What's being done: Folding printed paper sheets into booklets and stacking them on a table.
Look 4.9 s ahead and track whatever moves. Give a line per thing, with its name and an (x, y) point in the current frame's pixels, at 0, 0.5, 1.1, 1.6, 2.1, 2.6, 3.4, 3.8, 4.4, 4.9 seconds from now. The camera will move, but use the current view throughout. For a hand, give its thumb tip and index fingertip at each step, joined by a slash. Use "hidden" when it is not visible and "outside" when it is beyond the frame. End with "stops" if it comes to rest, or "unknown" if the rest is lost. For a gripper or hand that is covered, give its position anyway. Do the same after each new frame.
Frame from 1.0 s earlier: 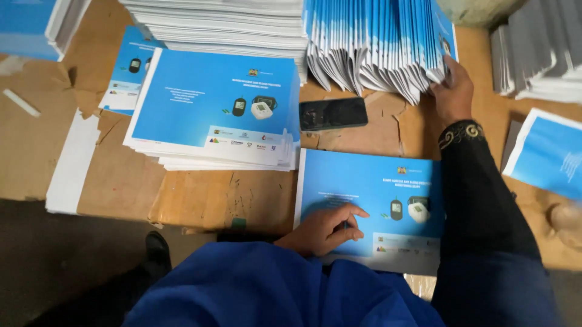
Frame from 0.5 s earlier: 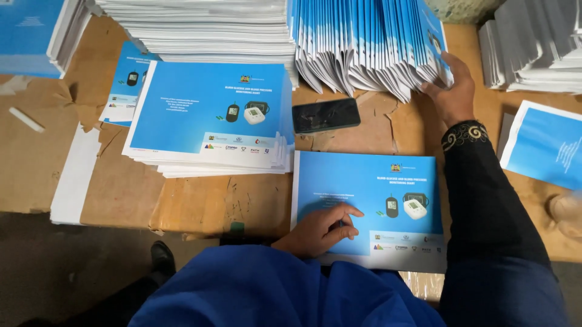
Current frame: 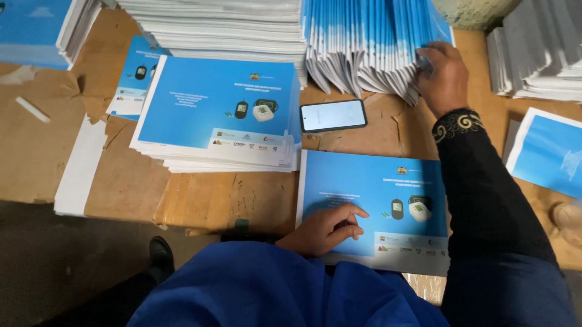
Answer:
blue folded booklet: (440, 27) (434, 27) (435, 28) (437, 28) (436, 25) (428, 53) (344, 200) (340, 192) (371, 174) (359, 194)
small bunch of blue booklets: hidden hidden hidden hidden hidden hidden (227, 277) (213, 264) (210, 163) (189, 255)
left hand: (359, 229)/(366, 217) (354, 225)/(363, 215) (354, 226)/(363, 215) (354, 225)/(363, 216) (354, 224)/(363, 215) (350, 226)/(357, 222) (309, 235)/(309, 208) (284, 226)/(291, 203) (229, 128)/(181, 103) (317, 223)/(320, 205)
right hand: (427, 72)/(421, 49) (424, 56)/(417, 40) (415, 68)/(409, 50) (418, 62)/(410, 46) (422, 55)/(420, 54) (475, 83)/(478, 95) (368, 231)/(377, 220) (370, 218)/(388, 224) (395, 208)/(410, 215) (402, 232)/(406, 230)

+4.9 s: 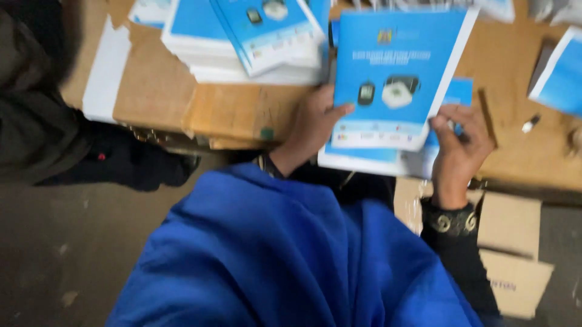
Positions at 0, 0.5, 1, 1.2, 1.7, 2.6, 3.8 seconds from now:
blue folded booklet: (397, 77) (405, 85) (419, 85) (424, 82) (409, 74) (382, 72) (256, 7)
blue folded booklet: hidden hidden hidden hidden hidden (454, 94) (439, 88)
left hand: (352, 105)/(355, 92) (360, 107)/(364, 97) (359, 109)/(367, 93) (354, 108)/(361, 88) (343, 100)/(348, 89) (327, 96)/(332, 84) (360, 117)/(362, 94)
right hand: (434, 118)/(438, 114) (435, 127)/(439, 117) (429, 127)/(440, 123) (424, 130)/(441, 123) (454, 120)/(446, 125) (459, 125)/(460, 121) (464, 135)/(477, 130)

